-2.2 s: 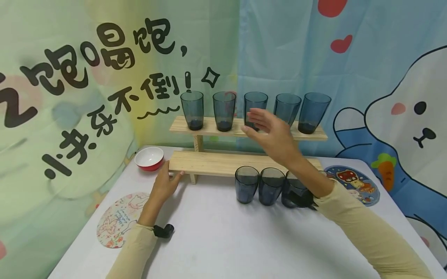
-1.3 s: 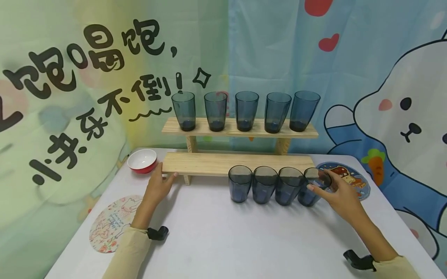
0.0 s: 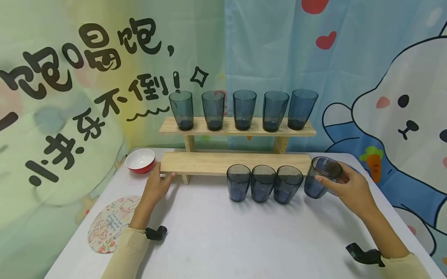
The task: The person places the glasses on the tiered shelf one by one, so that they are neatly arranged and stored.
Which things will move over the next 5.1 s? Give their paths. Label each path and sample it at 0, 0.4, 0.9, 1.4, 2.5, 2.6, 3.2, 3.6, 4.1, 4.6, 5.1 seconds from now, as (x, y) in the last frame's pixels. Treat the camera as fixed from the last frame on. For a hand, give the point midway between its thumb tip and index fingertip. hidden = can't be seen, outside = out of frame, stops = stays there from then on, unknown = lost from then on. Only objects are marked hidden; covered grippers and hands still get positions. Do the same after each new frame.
blue translucent glass: (321, 177) (322, 153) (307, 151) stops
blue translucent glass: (287, 184) (287, 184) (287, 184) (287, 184) (287, 184) (287, 184) (287, 185) (290, 187) (294, 173) (285, 145) (269, 147)
right hand: (327, 168) (329, 144) (311, 145) (312, 145) (296, 170) (295, 172) (292, 175) (293, 177) (299, 163) (288, 136) (272, 137)

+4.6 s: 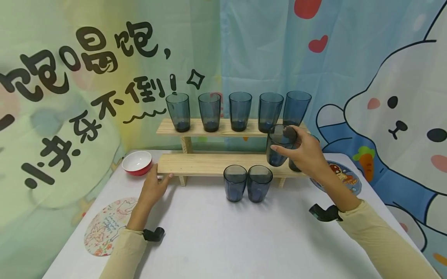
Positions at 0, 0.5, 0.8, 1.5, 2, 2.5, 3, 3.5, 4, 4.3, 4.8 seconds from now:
blue translucent glass: (280, 145) (264, 147) (262, 148) (260, 149) stops
blue translucent glass: (258, 184) (258, 184) (258, 184) (258, 184) (258, 184) (258, 184) (258, 184) (263, 177) (249, 144) (235, 139) (224, 147)
right hand: (283, 137) (267, 138) (265, 139) (269, 138) (276, 154) (264, 173) (263, 174) (265, 167) (253, 134) (239, 128) (229, 135)

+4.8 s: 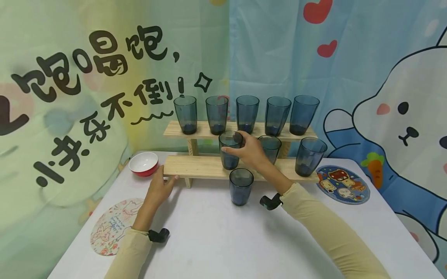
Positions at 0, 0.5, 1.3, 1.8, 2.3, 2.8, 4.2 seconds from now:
blue translucent glass: (241, 187) (241, 187) (241, 187) (241, 187) (241, 186) (230, 185) (192, 154)
right hand: (235, 138) (231, 142) (243, 160) (246, 177) (246, 177) (234, 174) (196, 144)

